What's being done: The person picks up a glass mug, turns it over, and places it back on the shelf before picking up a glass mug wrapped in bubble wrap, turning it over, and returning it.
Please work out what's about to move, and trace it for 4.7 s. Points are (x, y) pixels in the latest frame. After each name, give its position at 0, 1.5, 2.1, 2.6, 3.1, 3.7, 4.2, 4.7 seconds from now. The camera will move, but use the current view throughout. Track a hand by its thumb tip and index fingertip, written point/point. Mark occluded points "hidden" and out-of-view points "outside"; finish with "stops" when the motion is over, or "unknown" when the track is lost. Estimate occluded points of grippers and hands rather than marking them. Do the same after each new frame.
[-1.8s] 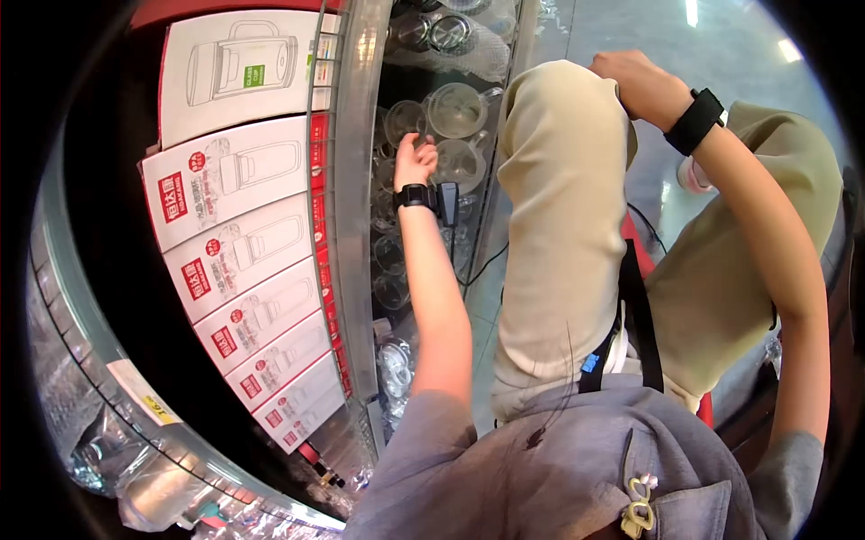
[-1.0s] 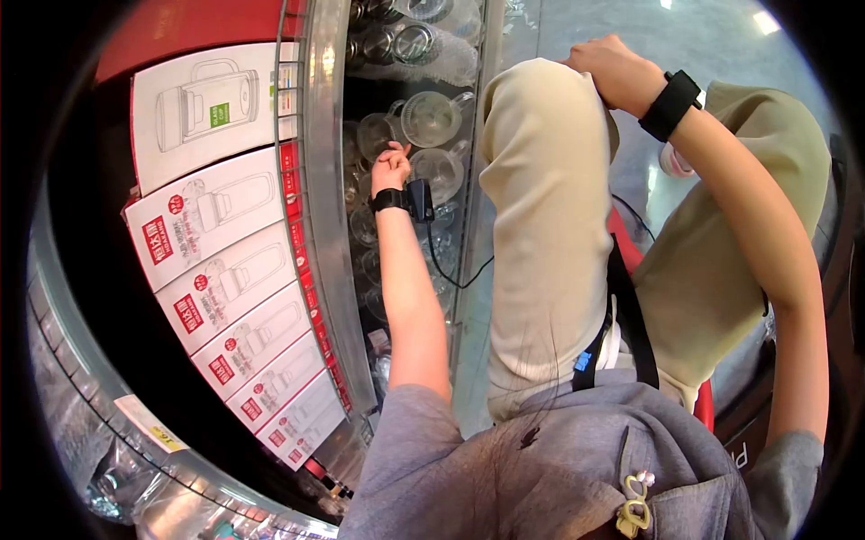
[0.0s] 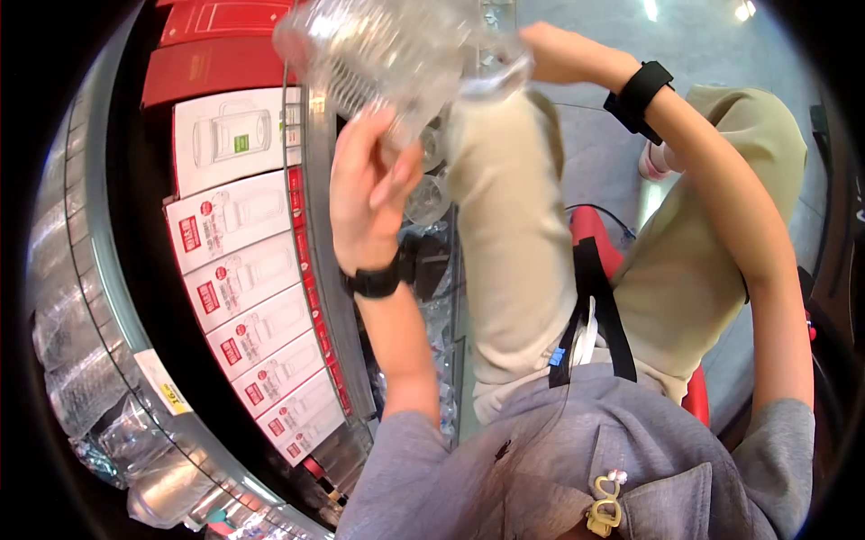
clear embossed glass mug: (389, 57) (524, 41) (527, 42) (519, 44) (504, 46) (492, 45) (496, 47) (502, 44)
left hand: (385, 112)/(401, 123) (510, 61)/(512, 30) (510, 48)/(514, 34) (500, 48)/(502, 36) (487, 49)/(488, 39) (474, 51)/(473, 39) unknown
right hand: (526, 68)/(511, 53) (559, 15)/(536, 30) (561, 20)/(538, 33) (555, 21)/(533, 34) (539, 24)/(519, 35) (524, 20)/(503, 31) (528, 22)/(507, 34) (534, 22)/(511, 32)

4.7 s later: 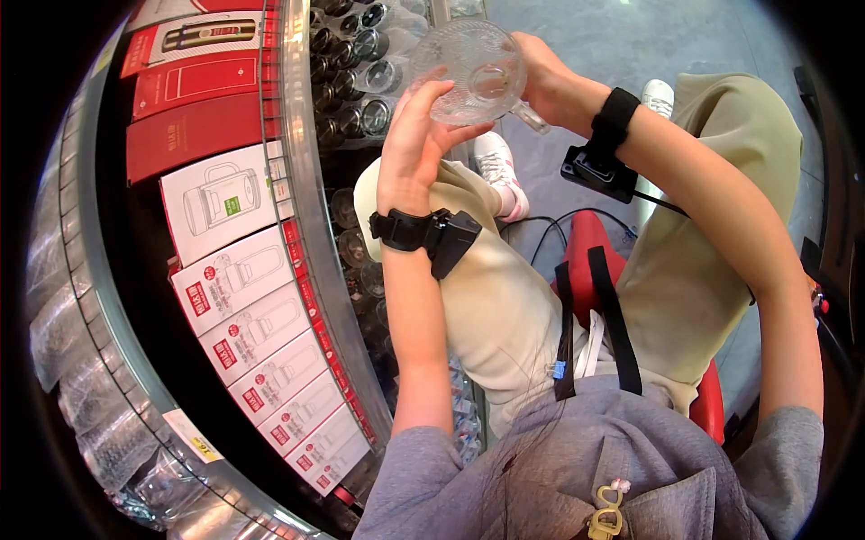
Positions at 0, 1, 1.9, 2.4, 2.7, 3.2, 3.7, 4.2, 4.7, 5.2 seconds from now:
left hand: (448, 82)/(447, 69) (451, 82)/(450, 69) (452, 82)/(453, 69) (454, 83)/(452, 71) (454, 82)/(457, 71) (453, 81)/(460, 76) (455, 81)/(458, 75) (456, 82)/(455, 75) (460, 88)/(452, 72) (449, 102)/(440, 64)

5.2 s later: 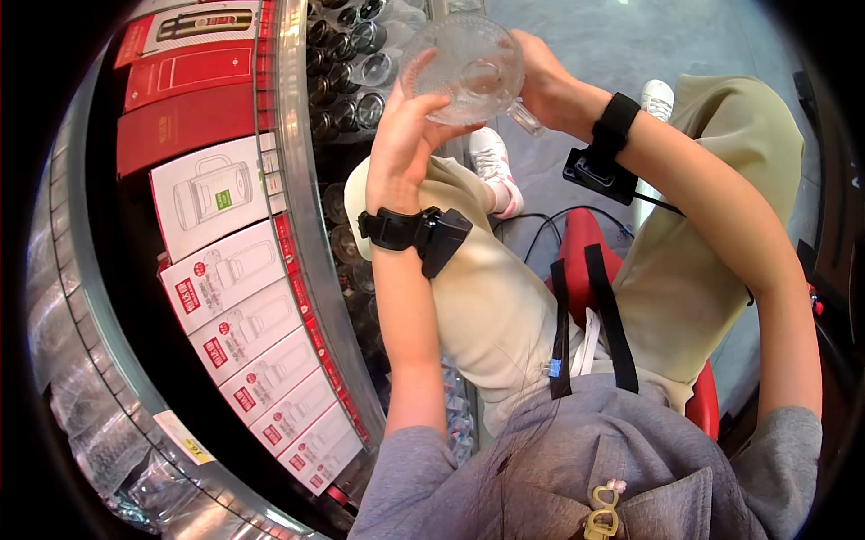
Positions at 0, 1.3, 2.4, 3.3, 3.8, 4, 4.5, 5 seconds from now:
clear embossed glass mug: (462, 69) (406, 64) (442, 81) (490, 60) (498, 60) stops
left hand: (450, 95)/(441, 56) (408, 98)/(399, 64) (399, 56)/(418, 47) (440, 42)/(474, 49) (451, 39)/(476, 49) (452, 39)/(470, 49) (449, 41)/(485, 51) (448, 43)/(483, 56)
right hand: (494, 39)/(472, 52) (474, 44)/(461, 53) (502, 30)/(541, 66) (542, 50)/(555, 67) (551, 55)/(560, 69) stops

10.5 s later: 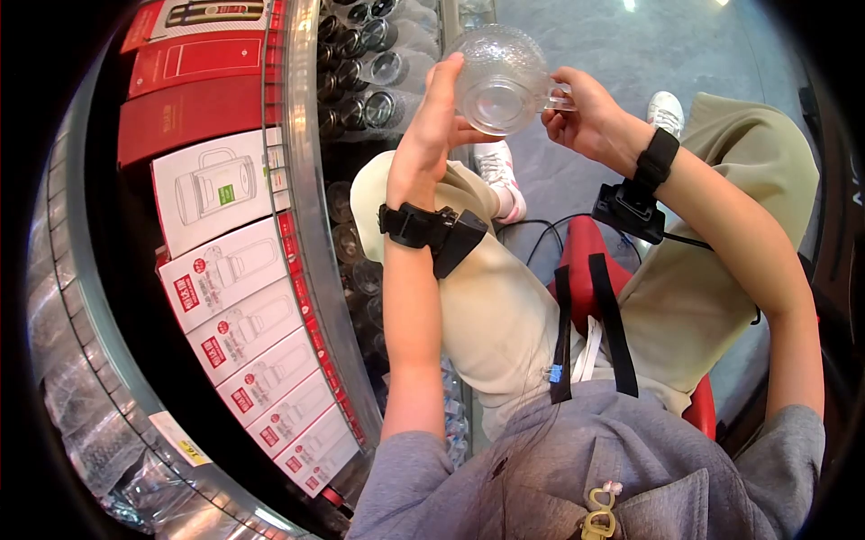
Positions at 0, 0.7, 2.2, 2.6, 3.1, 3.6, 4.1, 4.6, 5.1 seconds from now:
clear embossed glass mug: (500, 80) (496, 83) (440, 80) (419, 92) (361, 129) (348, 215) (353, 190) (360, 188) (368, 186)
left hand: (456, 56)/(482, 69) (460, 62)/(474, 69) (379, 61)/(433, 50) (360, 77)/(433, 59) (398, 156)/(448, 114) (360, 228)/(354, 210) (355, 200)/(359, 189) (367, 197)/(367, 201) (375, 198)/(376, 198)
right hand: (551, 72)/(559, 92) (553, 77)/(558, 96) (505, 41)/(531, 64) (478, 20)/(508, 52) outside outside/(418, 18) (428, 0)/(410, 23) (420, 2)/(404, 24) (412, 5)/(398, 25)

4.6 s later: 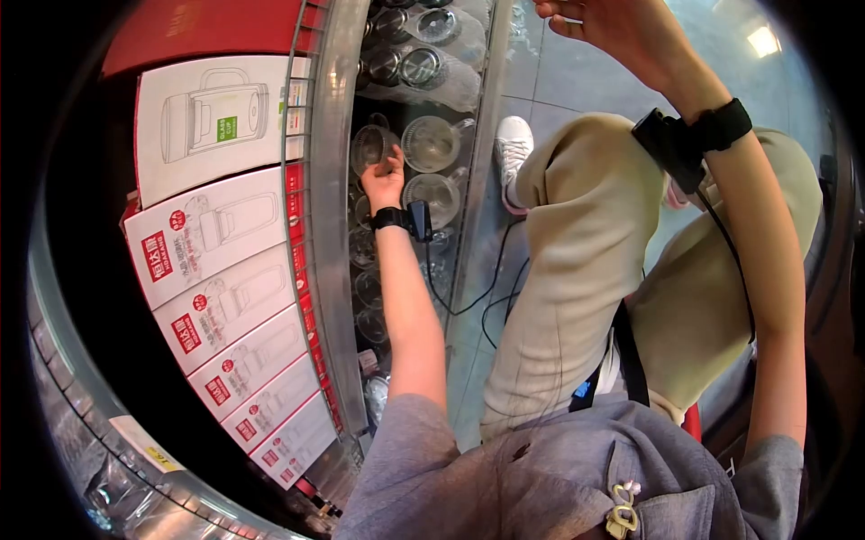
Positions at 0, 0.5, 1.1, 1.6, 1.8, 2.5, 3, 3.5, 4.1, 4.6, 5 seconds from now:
clear embossed glass mug: (376, 150) (382, 149) (383, 152) (394, 152) (394, 152) (394, 152) (394, 152) (394, 152) hidden hidden hidden
bubble-wrapped glass mug with metal lid: (439, 77) (439, 77) (439, 77) (439, 77) (439, 77) (439, 77) (468, 88) (522, 62) (611, 44) (605, 58) (612, 63)
left hand: (376, 161)/(376, 165) (383, 163)/(384, 164) (393, 166)/(395, 157) (393, 154)/(380, 156) (419, 130)/(396, 114) (464, 93)/(433, 51) (478, 102)/(450, 67) (528, 98)/(435, 7) outside outside outside
right hand: outside outside outside outside outside outside outside outside (665, 41)/(595, 17) (619, 29)/(567, 23) (625, 37)/(572, 34)

